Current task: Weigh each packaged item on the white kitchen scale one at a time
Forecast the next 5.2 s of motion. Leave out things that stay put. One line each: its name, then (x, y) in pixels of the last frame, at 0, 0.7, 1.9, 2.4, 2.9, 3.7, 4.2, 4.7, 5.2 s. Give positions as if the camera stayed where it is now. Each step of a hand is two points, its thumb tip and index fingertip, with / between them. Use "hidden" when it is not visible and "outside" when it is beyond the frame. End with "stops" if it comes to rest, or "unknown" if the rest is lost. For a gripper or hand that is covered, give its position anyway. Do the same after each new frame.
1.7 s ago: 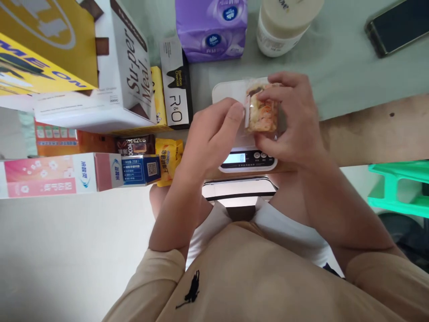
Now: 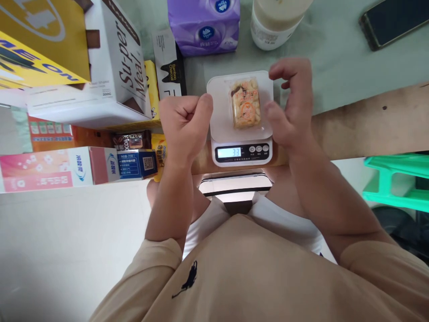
clear-wrapped snack cake: (245, 104) (245, 107) outside outside outside hidden hidden hidden hidden
yellow soap packet: (160, 155) (160, 155) (160, 155) hidden hidden (166, 159) (172, 156) (176, 145) (181, 131)
left hand: (227, 86)/(183, 132) (218, 93)/(187, 131) unknown
right hand: (266, 104)/(263, 78) (241, 137)/(240, 84) outside (427, 131)/outside (425, 116)/(427, 118) (170, 173)/(155, 145) (177, 168)/(172, 149) (198, 161)/(181, 137) (202, 176)/(189, 157)

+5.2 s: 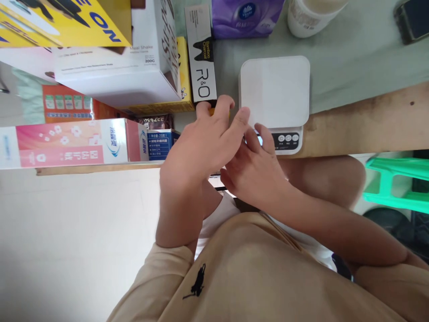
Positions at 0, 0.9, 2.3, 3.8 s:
yellow soap packet: (212, 112) (259, 99) (290, 82) (289, 73)
left hand: (238, 124)/(243, 123) (294, 78)/(285, 81) (261, 48)/(250, 61) (289, 41)/(271, 65)
right hand: (228, 162)/(214, 142) (242, 153)/(240, 119) (363, 61)/(329, 58) (282, 98)/(293, 52)

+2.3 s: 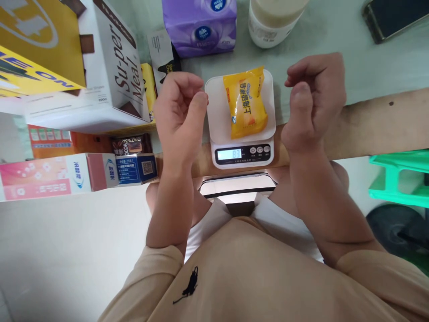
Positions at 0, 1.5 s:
yellow soap packet: (245, 104) (247, 92)
left hand: (203, 80)/(203, 87) (207, 86)/(218, 94)
right hand: (301, 87)/(282, 78) (247, 115)/(248, 73)

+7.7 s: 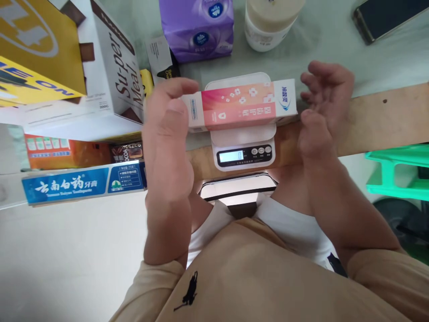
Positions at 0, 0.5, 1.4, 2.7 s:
right hand: (295, 117)/(311, 72) (302, 121)/(316, 81) (304, 127)/(315, 84) (267, 137)/(281, 98)

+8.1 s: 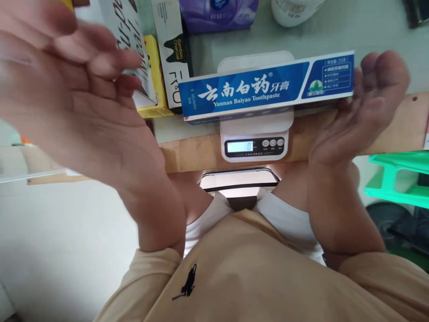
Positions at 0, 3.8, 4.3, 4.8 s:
green toothpaste box: hidden hidden (114, 162) (159, 161)

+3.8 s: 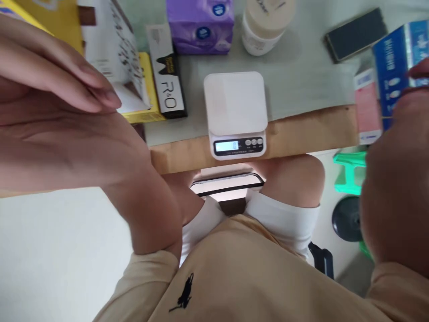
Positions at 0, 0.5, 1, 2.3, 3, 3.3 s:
green toothpaste box: hidden (98, 167) (148, 165) (219, 116) (241, 98) (241, 98)

